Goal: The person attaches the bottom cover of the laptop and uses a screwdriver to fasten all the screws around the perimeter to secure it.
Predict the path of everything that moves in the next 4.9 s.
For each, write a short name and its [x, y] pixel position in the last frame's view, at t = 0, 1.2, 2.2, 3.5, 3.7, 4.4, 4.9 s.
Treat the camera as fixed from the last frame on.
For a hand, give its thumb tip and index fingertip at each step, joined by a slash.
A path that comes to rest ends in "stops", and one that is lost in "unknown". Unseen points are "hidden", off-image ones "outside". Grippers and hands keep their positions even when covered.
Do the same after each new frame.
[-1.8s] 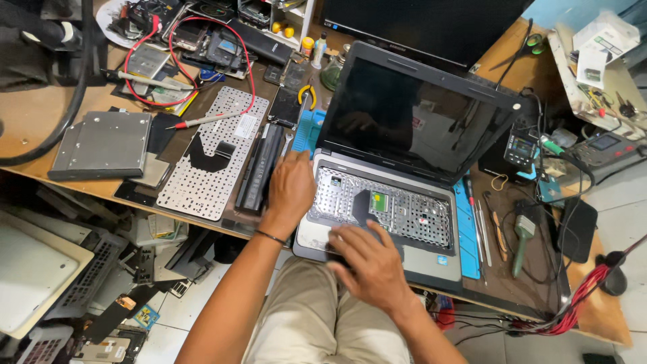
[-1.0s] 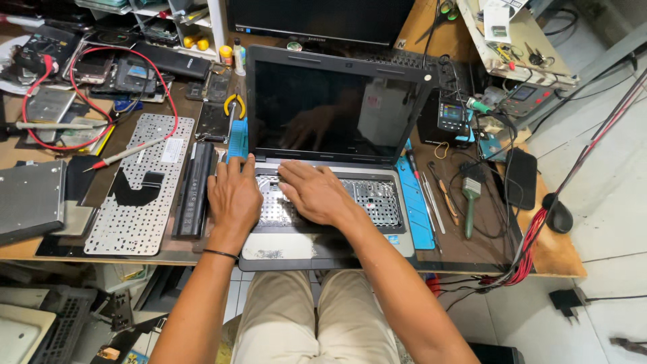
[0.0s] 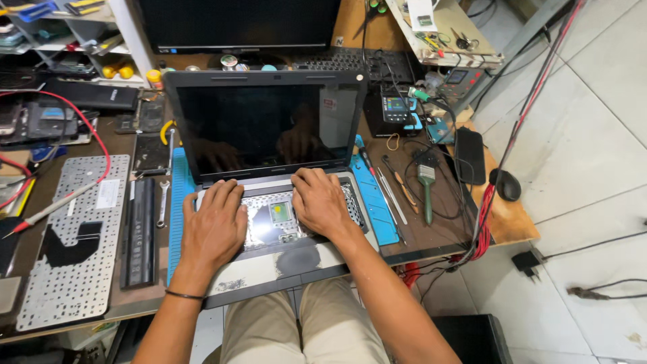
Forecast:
long screwdriver with black and red handle: [377, 182] [377, 182] [406, 173] [385, 237] [381, 238] [401, 244] [398, 248]
left hand: [243, 206]/[241, 187] [225, 207]/[232, 183] [249, 236]/[260, 224] [300, 248]/[302, 246] [298, 247]/[303, 246] [293, 246]/[288, 247] [298, 250]/[291, 251]
right hand: [295, 189]/[291, 179] [345, 175]/[330, 168] [407, 182]/[407, 185] [343, 241]/[361, 235] [339, 242]/[356, 237] [366, 243]/[381, 239] [353, 248]/[371, 244]

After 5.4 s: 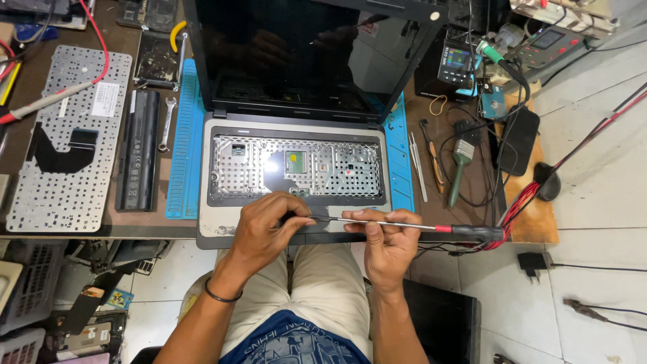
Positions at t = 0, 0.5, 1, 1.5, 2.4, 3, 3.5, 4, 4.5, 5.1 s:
grey laptop: [297, 121] [297, 121] [297, 121] [297, 121] [297, 121] [297, 121] [297, 121] [297, 121] [299, 160] [297, 166]
long screwdriver with black and red handle: [417, 226] [462, 158] [443, 144] [422, 120] [416, 117] [402, 114] [389, 186] [336, 217] [337, 226] [426, 133]
left hand: [312, 216]/[304, 216] [325, 224]/[322, 214] [323, 222]/[322, 216] [322, 210]/[324, 206] [383, 155]/[389, 145] [382, 148]/[379, 144] [317, 80]/[315, 49] outside [177, 116]/[192, 123] [191, 165]/[162, 129]
right hand: [374, 222]/[392, 217] [410, 157]/[424, 157] [397, 149]/[407, 146] [376, 133]/[392, 150] [387, 131]/[387, 125] [384, 128]/[383, 127] [393, 183]/[389, 179] [347, 209]/[346, 197] [350, 216]/[347, 204] [597, 189]/[571, 191]

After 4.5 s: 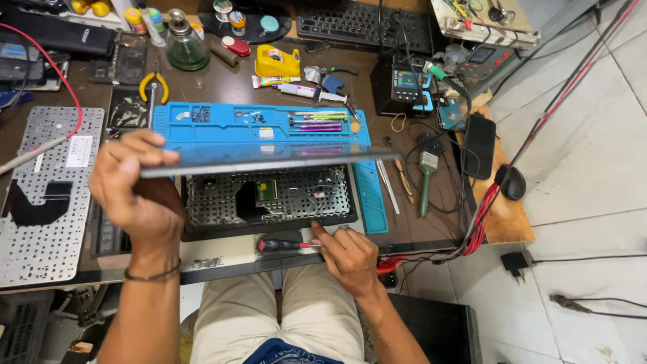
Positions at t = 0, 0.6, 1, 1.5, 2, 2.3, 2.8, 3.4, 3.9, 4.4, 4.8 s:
grey laptop: [269, 187] [266, 192] [284, 196] [290, 199] [287, 196] [287, 194] [286, 192] [283, 190] [274, 190] [264, 194] [260, 181]
long screwdriver with black and red handle: [308, 246] [374, 150] [431, 66] [326, 80] [313, 79] [308, 83] [312, 80] [324, 75] [495, 137] [348, 239] [343, 234]
left hand: [134, 160]/[150, 165] [152, 203]/[124, 173] [190, 187]/[150, 164] [191, 182]/[154, 161] [193, 191]/[154, 169] [197, 190]/[153, 168] [198, 190]/[152, 168] [200, 190]/[149, 164] [179, 208]/[145, 196] [138, 221]/[119, 201] [137, 144]/[141, 134]
right hand: [321, 235]/[315, 223] [522, 184]/[506, 188] [427, 57]/[406, 61] [298, 84]/[294, 91] [284, 84]/[284, 97] [279, 90]/[280, 102] [283, 85]/[282, 99] [297, 78]/[295, 93] [509, 148]/[492, 134] [337, 237]/[322, 243] [329, 232]/[314, 242]

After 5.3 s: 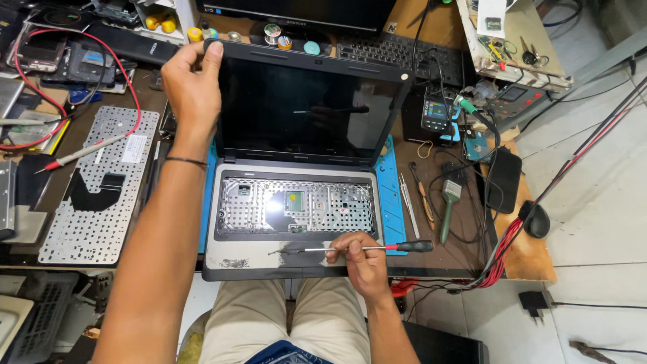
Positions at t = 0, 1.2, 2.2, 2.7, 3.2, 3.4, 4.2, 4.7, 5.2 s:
long screwdriver with black and red handle: [369, 248] [374, 245] [374, 248] [374, 249] [382, 247] [381, 244] [285, 178] [257, 169] [210, 176]
left hand: [217, 48]/[218, 47] [289, 220]/[291, 215] [284, 214]/[291, 213] [288, 213]/[292, 217] [295, 226]/[296, 222] [288, 234]/[289, 227] [235, 268]/[238, 266] [229, 262]/[233, 258] [197, 211]/[206, 205]
right hand: [354, 244]/[339, 248] [358, 239]/[350, 236] [361, 243]/[353, 240] [358, 244]/[351, 240] [363, 241]/[360, 238] [367, 239]/[362, 236] [248, 191]/[253, 194] [218, 197]/[222, 195] [193, 201]/[193, 200]

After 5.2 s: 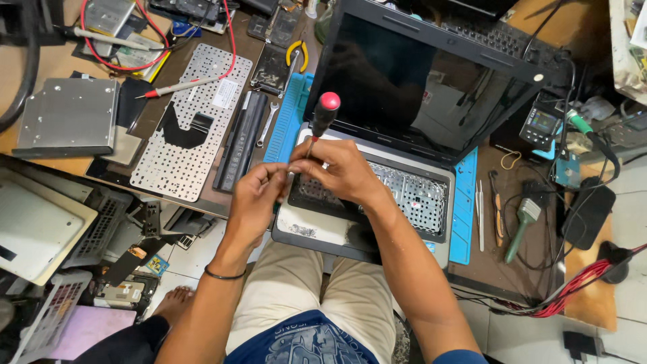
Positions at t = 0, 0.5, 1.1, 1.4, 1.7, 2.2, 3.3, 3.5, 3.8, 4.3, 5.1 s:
long screwdriver with black and red handle: [312, 142] [309, 139] [307, 152] [299, 156] [294, 147] [520, 127] [494, 265] [488, 267] [487, 265] [485, 264] [487, 270]
left hand: [280, 171]/[289, 167] [299, 182]/[298, 161] [306, 174]/[300, 176] [305, 175]/[300, 177] [299, 174]/[292, 167] [296, 190]/[299, 174] [376, 208]/[378, 202] [384, 215]/[383, 211] [391, 218]/[390, 223] [391, 217]/[388, 228] [397, 228]/[393, 231]
right hand: [292, 163]/[291, 162] [294, 165]/[312, 166] [302, 171]/[308, 164] [308, 169]/[302, 162] [306, 162]/[300, 158] [462, 147]/[470, 134] [454, 250]/[461, 248] [448, 251]/[453, 249] [444, 248]/[449, 247] [441, 248]/[446, 246] [439, 252]/[449, 250]

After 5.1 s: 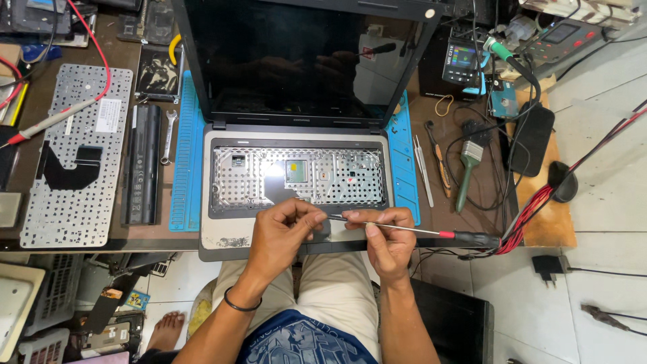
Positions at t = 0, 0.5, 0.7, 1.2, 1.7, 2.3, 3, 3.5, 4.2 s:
long screwdriver with black and red handle: [423, 232] [423, 226] [424, 225] [480, 176] [468, 168] [472, 177] [453, 222] [456, 221] [476, 169]
left hand: [323, 213]/[322, 218] [326, 213]/[323, 224] [325, 213]/[327, 223] [333, 225]/[337, 220] [331, 225]/[336, 221] [324, 217]/[329, 208] [334, 212]/[335, 206] [339, 225]/[343, 220] [339, 229]/[341, 218]
right hand: [372, 226]/[383, 220] [372, 224]/[385, 220] [375, 223]/[386, 218] [419, 170]/[430, 167] [410, 164]/[418, 161] [409, 171]/[413, 168] [386, 216]/[397, 212] [384, 223]/[397, 218] [414, 165]/[420, 167]

